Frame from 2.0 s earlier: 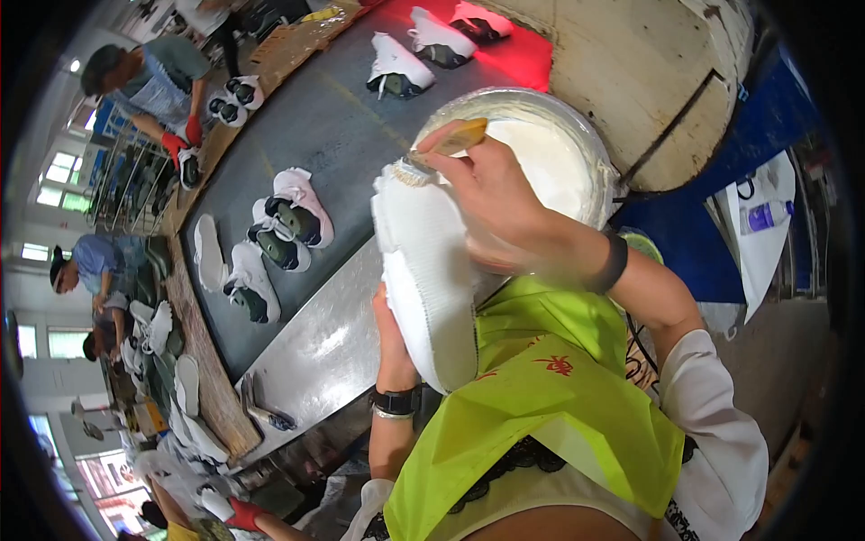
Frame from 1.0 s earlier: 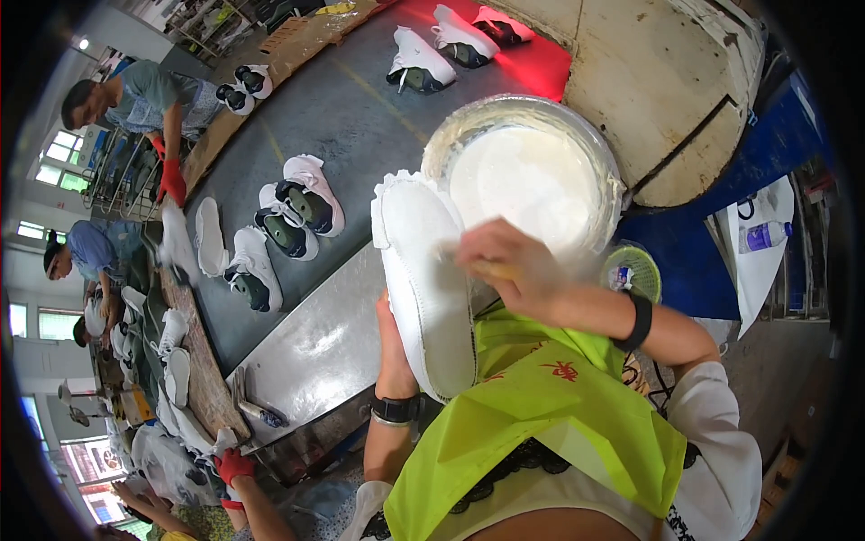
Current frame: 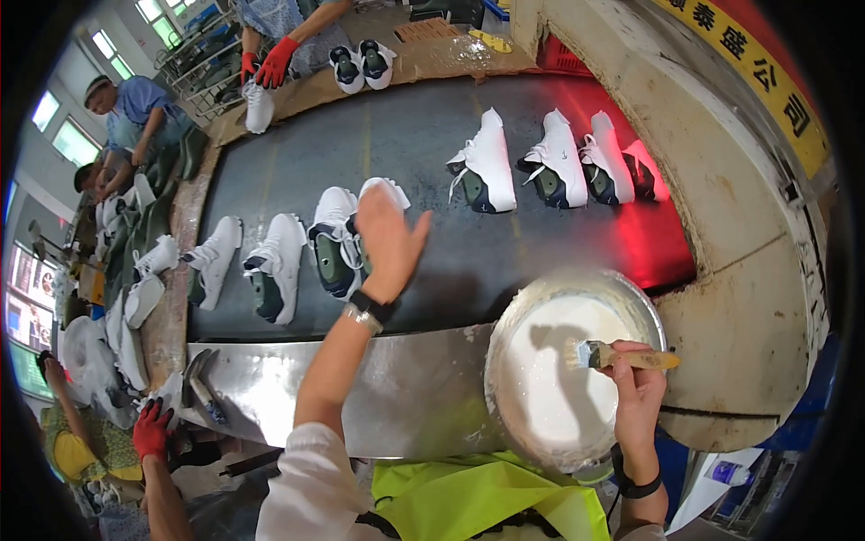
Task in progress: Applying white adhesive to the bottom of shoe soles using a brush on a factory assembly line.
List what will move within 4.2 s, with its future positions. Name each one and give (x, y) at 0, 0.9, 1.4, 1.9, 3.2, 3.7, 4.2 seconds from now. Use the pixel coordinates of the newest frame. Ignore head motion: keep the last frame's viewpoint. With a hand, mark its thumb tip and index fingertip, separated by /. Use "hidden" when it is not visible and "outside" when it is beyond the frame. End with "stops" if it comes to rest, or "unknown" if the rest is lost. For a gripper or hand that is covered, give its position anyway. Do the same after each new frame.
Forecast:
wooden-handled glue brush: (622, 357) (641, 392) (612, 381) (597, 360) (562, 397) (543, 402) (555, 472)
white and green sneaker: (381, 210) (412, 216) (419, 385) (457, 410) (491, 432) (480, 455) (480, 444)
left hand: (430, 214)/(388, 189) (391, 218)/(402, 205) (402, 407)/(424, 389) (436, 425)/(457, 428) (446, 415)/(490, 412) (441, 422)/(485, 420) (456, 435)/(477, 427)
right hand: (618, 355)/(614, 347) (632, 395)/(626, 384) (609, 384)/(607, 376) (597, 360)/(592, 354) (546, 409)/(539, 405) (536, 417)/(536, 400) (540, 472)/(545, 459)

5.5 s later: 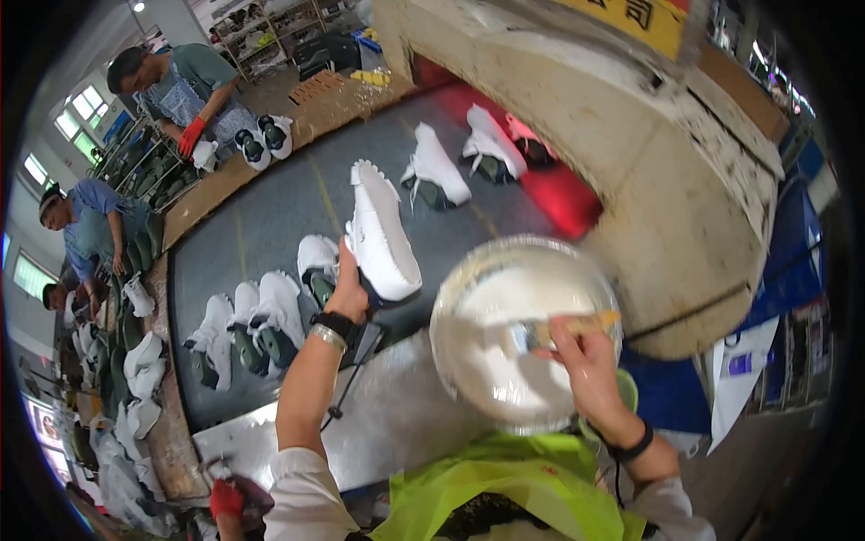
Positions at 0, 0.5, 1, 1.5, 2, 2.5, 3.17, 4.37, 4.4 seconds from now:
wooden-handled glue brush: (561, 330) (569, 312) (583, 335) (583, 316) (589, 332) (580, 343) (522, 315) (500, 364) (500, 368)
white and green sneaker: (383, 233) (382, 186) (382, 186) (391, 176) (403, 182) stops
white and green sneaker: (319, 268) (319, 268) (319, 268) (319, 268) (347, 267) (329, 248) (333, 396) (412, 406) (412, 406)
left hand: (348, 234)/(378, 226) (363, 212)/(335, 210) (343, 242)/(287, 251) (410, 191)/(360, 202) (363, 241)/(314, 248) (342, 247)/(307, 258) (327, 433)/(351, 420) (378, 422)/(411, 409) (376, 422)/(409, 409)
right hand: (558, 327)/(548, 323) (569, 309)/(562, 307) (587, 327)/(577, 323) (585, 308)/(577, 308) (590, 329)/(578, 324) (585, 339)/(574, 333) (515, 321)/(520, 310) (487, 354)/(483, 352) (489, 357)/(485, 355)

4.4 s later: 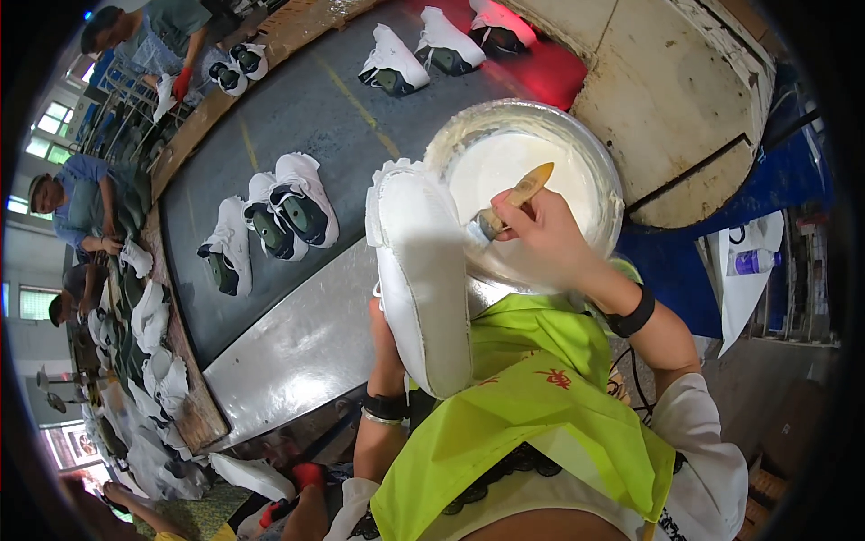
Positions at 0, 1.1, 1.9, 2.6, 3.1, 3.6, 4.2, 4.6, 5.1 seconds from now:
wooden-handled glue brush: (508, 204) (437, 147) (488, 184) (534, 162) (545, 153) (554, 174) (552, 177) (530, 173) (493, 136)
white and green sneaker: (422, 277) (428, 286) (393, 288) (356, 109) (357, 77) (370, 68) stops
white and green sneaker: (305, 200) (305, 200) (305, 200) (305, 200) (305, 200) (325, 166) (320, 152) (370, 265) (416, 270)
left hand: (385, 286)/(418, 270) (400, 286)/(417, 280) (357, 303)/(390, 284) (320, 128)/(361, 114) (351, 93)/(342, 108) (341, 151)/(316, 189) (289, 144)/(297, 165) (346, 278)/(374, 265) (389, 281)/(424, 270)
right hand: (496, 191)/(492, 194) (435, 167)/(432, 158) (478, 181)/(472, 192) (538, 157)/(528, 153) (545, 149)/(538, 149) (557, 169)/(548, 168) (555, 169)/(543, 166) (526, 175)/(527, 171) (489, 139)/(485, 137)

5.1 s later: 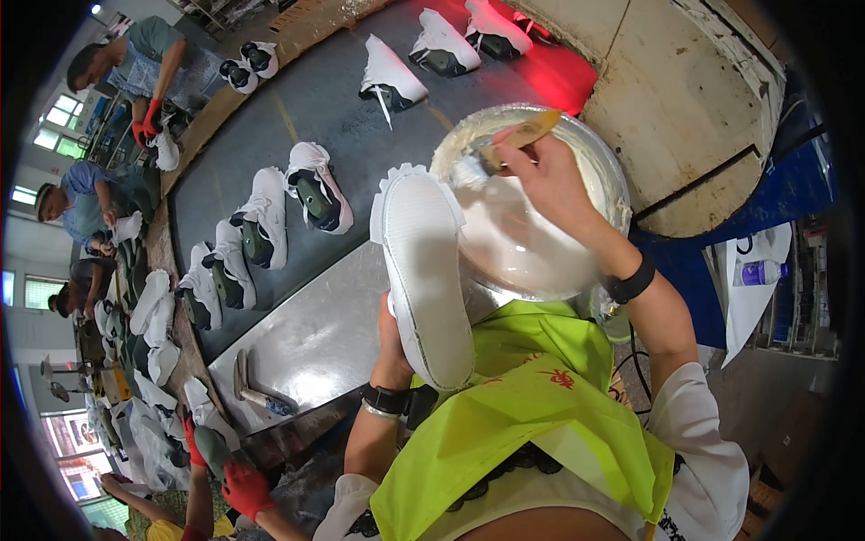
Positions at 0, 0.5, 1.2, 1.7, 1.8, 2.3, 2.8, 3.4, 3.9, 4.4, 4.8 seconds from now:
wooden-handled glue brush: (503, 146) (459, 139) (473, 230) (422, 208) (421, 219) (442, 267) (465, 229) (534, 155) (553, 133) (570, 168) (593, 177)
white and green sneaker: (424, 277) (437, 279) (429, 280) (427, 302) (425, 305) (406, 294) (388, 298) (370, 102) (361, 87) (377, 72) (377, 72)
white and green sneaker: (319, 188) (319, 188) (319, 188) (319, 188) (319, 188) (319, 188) (319, 188) (319, 188) (319, 188) (327, 146) (303, 149)
left hand: (398, 288)/(432, 277) (401, 286)/(437, 275) (389, 286)/(426, 271) (391, 296)/(422, 283) (387, 298)/(420, 285) (375, 301)/(407, 286) (358, 306)/(392, 293) (335, 112)/(364, 102) (332, 91)/(336, 103) (364, 141)/(332, 173) (326, 159)/(298, 167)
right hand: (499, 149)/(495, 147) (450, 146)/(445, 147) (462, 235)/(460, 224) (416, 225)/(418, 215) (417, 241)/(418, 230) (437, 283)/(433, 272) (452, 238)/(447, 228) (531, 159)/(528, 154) (552, 132)/(550, 127) (570, 166)/(562, 159) (599, 177)/(592, 172)

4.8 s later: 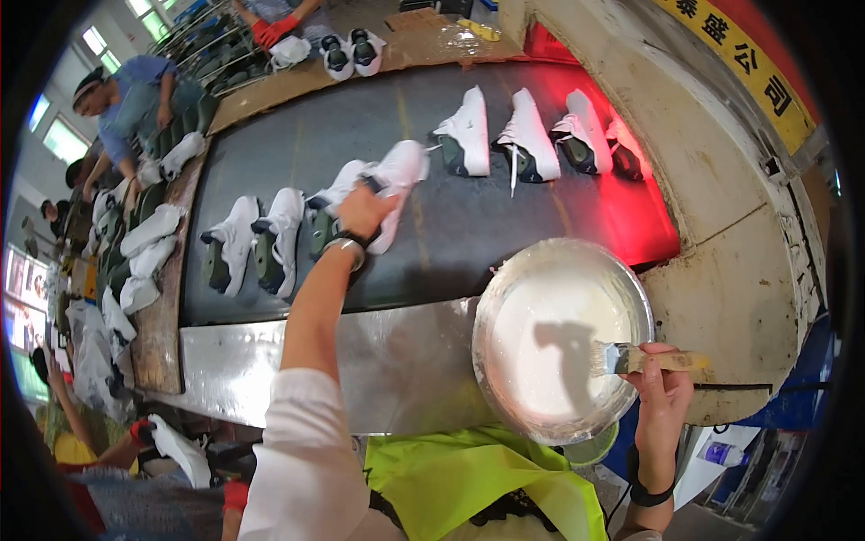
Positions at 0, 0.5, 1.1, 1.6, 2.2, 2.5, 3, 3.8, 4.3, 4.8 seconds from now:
wooden-handled glue brush: (649, 360) (637, 339) (561, 321) (557, 337) (596, 323) (579, 369) (580, 373) (552, 389) (542, 360) (643, 301)
white and green sneaker: (392, 187) (321, 221) (409, 352) (477, 382) (471, 384) (475, 386) (491, 397) (466, 414) (470, 341) (429, 110)
left hand: (398, 197)/(365, 188) (301, 220)/(307, 230) (390, 383)/(412, 379) (443, 365)/(487, 369) (430, 363)/(474, 363) (428, 364)/(468, 358) (444, 368)/(482, 368) (401, 370)/(443, 360) (397, 301)/(439, 298) (413, 112)/(393, 120)
right hand: (654, 364)/(649, 353) (633, 337)/(626, 325) (559, 334)/(568, 334) (550, 342)/(544, 329) (589, 330)/(583, 323) (572, 370)/(568, 361) (571, 380)/(567, 363) (540, 397)/(536, 386) (538, 367)/(535, 353) (645, 301)/(640, 293)

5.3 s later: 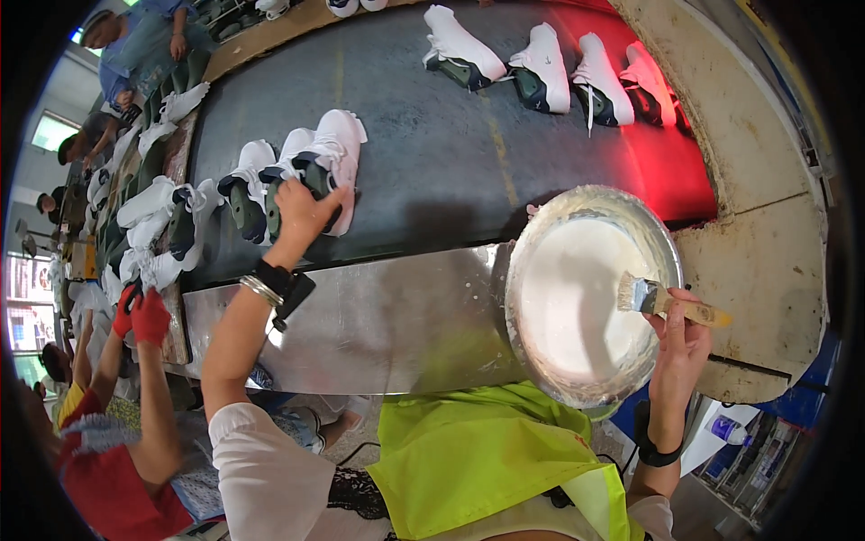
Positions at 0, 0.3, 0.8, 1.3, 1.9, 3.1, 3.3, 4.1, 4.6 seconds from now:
wooden-handled glue brush: (669, 303) (672, 301) (689, 283) (698, 297) (718, 343) (629, 298) (604, 258) (628, 301) (640, 311)
white and green sneaker: (331, 165) (336, 149) (391, 140) (487, 174) (467, 81) (337, 219) (396, 311) (510, 343) (495, 333)
left hand: (344, 192)/(295, 180) (361, 151)/(319, 152) (380, 161)/(355, 136) (501, 189)/(510, 174) (459, 94)/(472, 77) (306, 293)/(283, 243) (367, 335)/(375, 303) (460, 322)/(498, 327) (449, 317)/(488, 312)
right hand: (680, 302)/(673, 291) (680, 300)/(673, 287) (696, 278)/(693, 271) (703, 295)/(701, 290) (730, 349)/(726, 333) (625, 299)/(625, 294) (601, 274)/(607, 270) (622, 306)/(608, 291) (632, 314)/(622, 305)

